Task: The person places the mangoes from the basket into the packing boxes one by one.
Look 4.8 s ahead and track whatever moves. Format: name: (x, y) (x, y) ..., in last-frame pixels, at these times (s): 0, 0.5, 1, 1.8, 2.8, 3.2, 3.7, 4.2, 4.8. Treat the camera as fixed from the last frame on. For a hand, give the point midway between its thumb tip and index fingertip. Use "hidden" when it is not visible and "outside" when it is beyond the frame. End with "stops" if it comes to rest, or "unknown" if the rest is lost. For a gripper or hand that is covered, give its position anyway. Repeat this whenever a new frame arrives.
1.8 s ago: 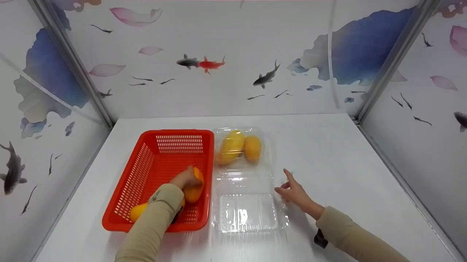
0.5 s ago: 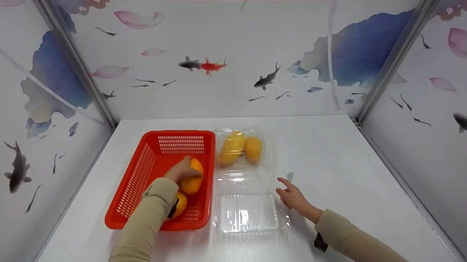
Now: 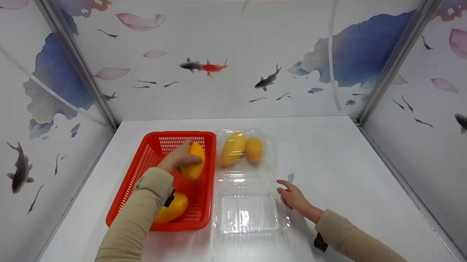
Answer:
small orange mango: (193, 161) (215, 161) (249, 186) (262, 207) (265, 211) stops
left hand: (203, 154) (225, 152) (257, 178) (271, 201) (270, 204) (255, 175) (203, 166) (180, 192) (179, 199)

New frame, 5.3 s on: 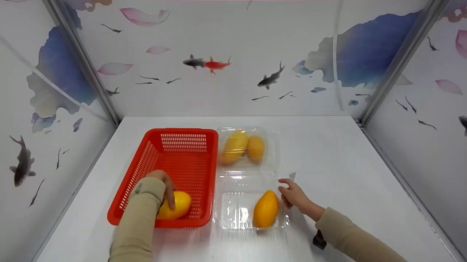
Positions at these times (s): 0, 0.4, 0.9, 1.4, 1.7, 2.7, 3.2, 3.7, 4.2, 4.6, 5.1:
large yellow mango: (167, 206) (170, 204) (177, 188) (189, 176) (201, 169) (244, 190) (244, 199) (243, 201) (242, 204) (249, 202) (263, 202)
clear plastic clamshell box: (250, 204) (250, 204) (250, 204) (250, 204) (250, 204) (250, 204) (250, 204) (250, 204) (250, 204) (260, 202) (273, 201)
left hand: (181, 196) (183, 194) (191, 178) (201, 168) (212, 161) (255, 181) (256, 191) unknown
right hand: (281, 185) (281, 185) (281, 185) (281, 185) (281, 185) (281, 185) (281, 185) (281, 185) (281, 185) (288, 185) (301, 184)

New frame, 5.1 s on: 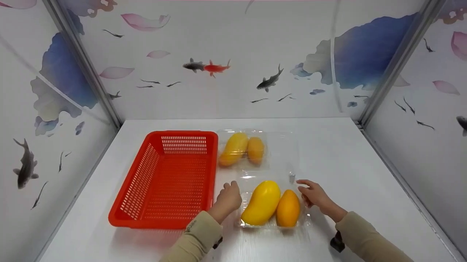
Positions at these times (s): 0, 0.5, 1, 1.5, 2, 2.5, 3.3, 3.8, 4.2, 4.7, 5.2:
small orange mango: (288, 209) (288, 209) (288, 209) (288, 209) (288, 209) (288, 209) (288, 209) (287, 206) (287, 206) (280, 198) (266, 189)
large yellow mango: (262, 203) (262, 203) (262, 203) (262, 203) (262, 203) (262, 203) (262, 203) (261, 200) (261, 200) (254, 194) (243, 185)
clear plastic clamshell box: (273, 202) (274, 202) (274, 202) (274, 201) (274, 199) (274, 202) (273, 202) (270, 200) (270, 200) (263, 194) (250, 185)
left hand: (240, 191) (239, 195) (240, 194) (241, 195) (240, 202) (240, 204) (248, 216) (245, 214) (245, 214) (235, 201) (223, 193)
right hand: (300, 185) (301, 173) (301, 150) (307, 147) (315, 170) (314, 201) (309, 216) (306, 213) (305, 213) (297, 204) (283, 195)

